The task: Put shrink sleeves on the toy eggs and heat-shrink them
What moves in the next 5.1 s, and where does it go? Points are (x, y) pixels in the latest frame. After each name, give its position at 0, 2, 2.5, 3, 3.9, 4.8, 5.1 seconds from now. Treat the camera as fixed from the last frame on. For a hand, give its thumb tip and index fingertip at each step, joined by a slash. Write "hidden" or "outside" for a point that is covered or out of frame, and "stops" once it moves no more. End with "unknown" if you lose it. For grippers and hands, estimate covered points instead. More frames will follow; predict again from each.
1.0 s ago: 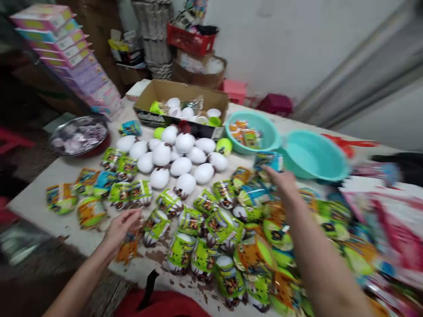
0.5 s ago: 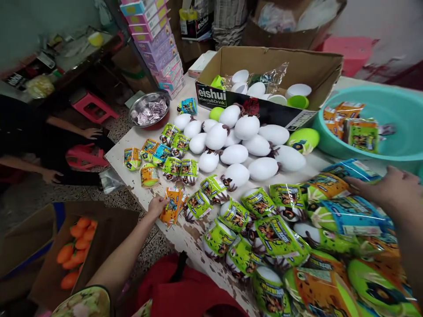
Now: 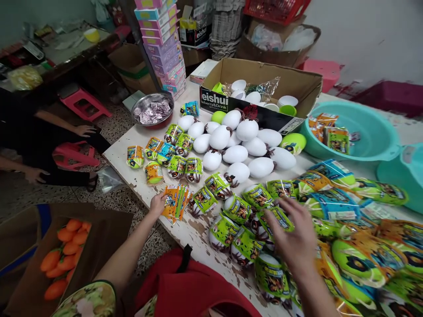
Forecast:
orange shrink sleeve: (172, 203) (225, 176) (207, 176) (217, 179) (217, 228) (230, 262) (251, 248)
green toy egg: (293, 144) (293, 144) (294, 142) (296, 174) (225, 240) (233, 258) (254, 246)
left hand: (168, 194)/(167, 192) (225, 171)/(223, 173) (205, 175)/(203, 174) (217, 175)/(216, 174) (229, 223)/(227, 228) (236, 295)/(244, 276) (249, 273)/(250, 248)
right hand: (264, 209)/(275, 196) (277, 163)/(275, 165) (289, 140)/(298, 146) (294, 181)/(308, 168) (227, 260)/(225, 220) (245, 306)/(240, 272) (278, 290)/(271, 260)

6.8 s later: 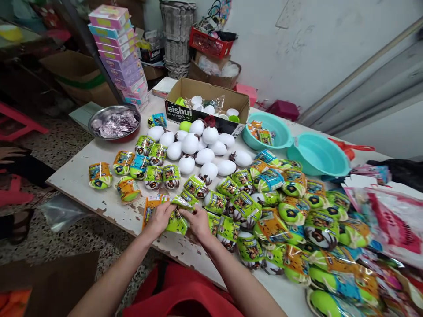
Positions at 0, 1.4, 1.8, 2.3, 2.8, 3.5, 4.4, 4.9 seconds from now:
green shrink sleeve: (178, 217) (203, 191) (186, 209) (185, 198) (199, 200) (197, 232) (235, 174) (246, 158)
white toy egg: (242, 158) hidden (220, 208) (197, 220) (201, 215) (196, 234) (233, 176) (244, 160)
orange shrink sleeve: hidden hidden hidden hidden hidden (158, 206) (152, 217) (140, 218)
left hand: (174, 204)/(170, 214) (209, 187)/(209, 184) (188, 198)/(190, 198) (189, 191)/(192, 193) (202, 192)/(203, 190) (191, 235)/(197, 229) (149, 211)/(147, 216) (136, 212)/(135, 215)

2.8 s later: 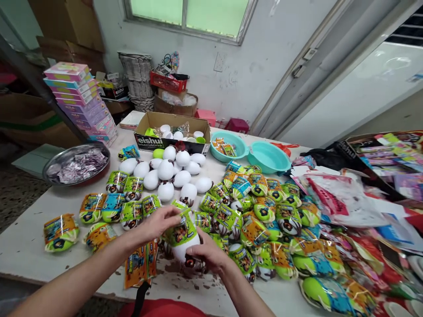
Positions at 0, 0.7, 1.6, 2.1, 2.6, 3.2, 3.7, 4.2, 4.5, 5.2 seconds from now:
green shrink sleeve: (180, 226) (185, 264) (211, 189) (217, 171) stops
white toy egg: (186, 242) (185, 266) (210, 191) (216, 174) stops
green shrink sleeve: hidden hidden hidden (132, 257) (136, 262) (130, 261) (134, 271) (151, 231) (152, 213) (154, 230)
white toy egg: (188, 194) (188, 194) (188, 194) (188, 194) (188, 194) (188, 194) (188, 194) (188, 194) (188, 193) (175, 243)
orange shrink sleeve: hidden (139, 248) (134, 264) (119, 271) (110, 262) (104, 274) stops
stack of shrink sleeves: (141, 262) (141, 262) (141, 262) (141, 262) (148, 250) (147, 251) (140, 253) stops
left hand: (181, 218)/(182, 215) (178, 269)/(185, 260) (130, 258)/(128, 266) (113, 265)/(111, 270) (122, 259)/(118, 261) (124, 257)/(126, 260) (131, 253)/(128, 264) (143, 229)/(147, 228) (146, 210)/(144, 207) (154, 217)/(153, 215)
right hand: (188, 251)/(184, 227) (192, 275)/(185, 260) unknown

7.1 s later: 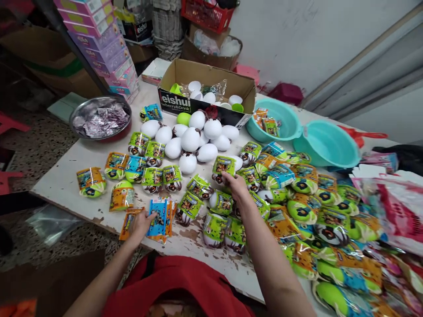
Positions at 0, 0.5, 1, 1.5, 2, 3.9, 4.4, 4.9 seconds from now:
blue shrink sleeve: (157, 219) (153, 219) (182, 210) (188, 203) (181, 192) (165, 225) (249, 287) (277, 297)
green toy egg: (184, 119) (184, 119) (184, 119) (184, 119) (184, 119) (191, 259) outside (269, 316)
left hand: (156, 212)/(152, 217) (148, 213)/(149, 218) (168, 207)/(168, 211) (187, 196)/(185, 196) (172, 190)/(177, 191) (167, 224)/(163, 214) unknown
right hand: (223, 172)/(225, 174) (205, 179)/(213, 172) (189, 205)/(189, 209) (194, 200)/(197, 204) (188, 196)/(192, 201) (195, 275)/(186, 243) outside/(234, 293) outside/(257, 285)

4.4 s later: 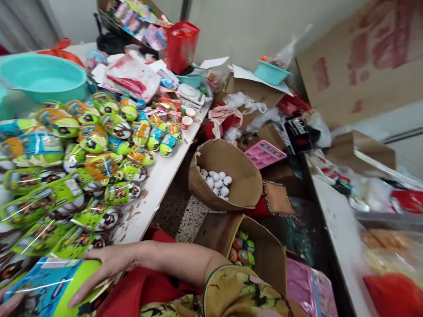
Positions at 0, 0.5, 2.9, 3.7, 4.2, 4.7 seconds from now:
blue shrink sleeve: (43, 286) (68, 247) (63, 161) stops
green toy egg: (81, 289) (84, 258) (66, 169) stops
right hand: (72, 313)/(73, 286) (82, 275)/(81, 250) unknown

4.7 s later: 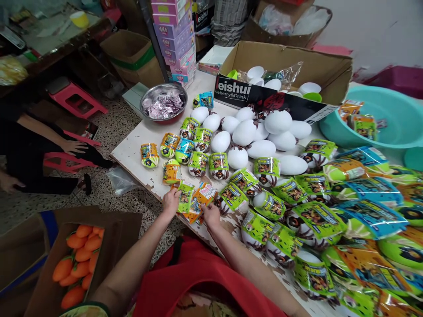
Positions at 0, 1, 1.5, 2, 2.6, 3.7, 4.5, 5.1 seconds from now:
green shrink sleeve: (184, 198) (225, 185) (239, 167) (254, 174) (237, 185) (246, 212) (245, 227) (323, 168)
white toy egg: (292, 165) (292, 165) (286, 159) (281, 192) (256, 212) (244, 226) (243, 235) (315, 173)
left hand: (182, 192)/(180, 197) (218, 178)/(217, 175) (234, 162)/(235, 161) (249, 167)/(246, 166) (241, 182)/(238, 184) (253, 199)/(247, 200) (243, 239)/(248, 222) (203, 190)/(200, 194)

